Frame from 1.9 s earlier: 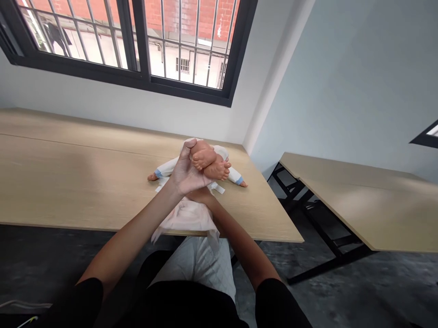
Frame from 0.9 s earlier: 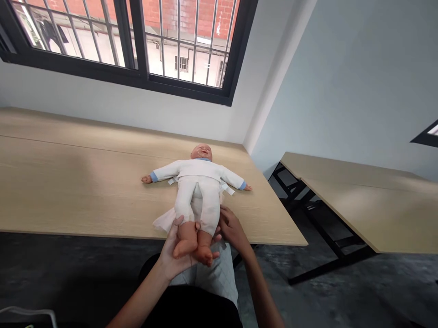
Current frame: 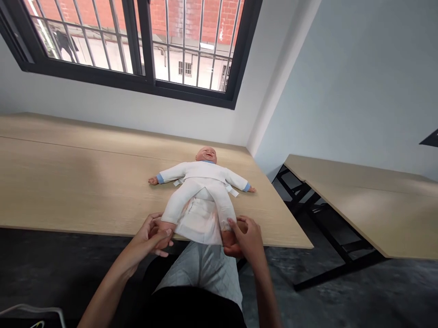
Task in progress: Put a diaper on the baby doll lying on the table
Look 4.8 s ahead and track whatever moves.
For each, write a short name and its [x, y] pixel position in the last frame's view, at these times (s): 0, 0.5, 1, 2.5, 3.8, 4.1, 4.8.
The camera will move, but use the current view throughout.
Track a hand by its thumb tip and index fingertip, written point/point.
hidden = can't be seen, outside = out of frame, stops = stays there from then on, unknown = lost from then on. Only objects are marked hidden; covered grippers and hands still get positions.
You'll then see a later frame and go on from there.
white disposable diaper: [201, 216] [201, 210] [200, 215] [205, 196] [205, 204] stops
left hand: [176, 230]/[168, 215] [181, 236]/[173, 208] [180, 239]/[174, 211] [177, 254]/[180, 221] [223, 193]/[222, 190] [224, 195]/[221, 187] [218, 194]/[220, 184]
right hand: [231, 219]/[235, 220] [194, 232]/[186, 221] [211, 231]/[195, 224] [202, 177]/[212, 182] [232, 203]/[235, 205] [243, 193]/[242, 199] [216, 190]/[210, 194]

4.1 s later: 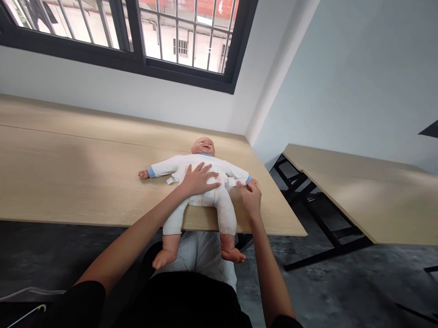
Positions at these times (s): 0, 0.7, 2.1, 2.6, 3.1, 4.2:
white disposable diaper: [202, 194] [200, 195] [201, 187] [202, 189] [202, 193] [202, 185]
left hand: [221, 185]/[218, 177] [214, 184]/[217, 174] [163, 174]/[163, 179] [187, 178]/[187, 181] [196, 173]/[198, 178] [205, 199]/[208, 183]
right hand: [240, 183]/[239, 188] [212, 180]/[206, 184] [175, 179]/[175, 177] [181, 183]/[181, 165] [187, 179]/[193, 153] [213, 189]/[206, 178]

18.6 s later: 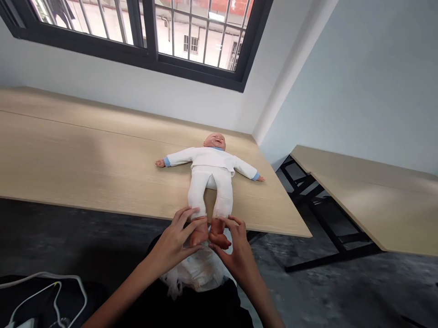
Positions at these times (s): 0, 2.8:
white disposable diaper: [197, 271] [216, 252]
left hand: [201, 243]/[207, 222] [201, 200]/[218, 200]
right hand: [214, 243]/[219, 219] [256, 215]/[238, 210]

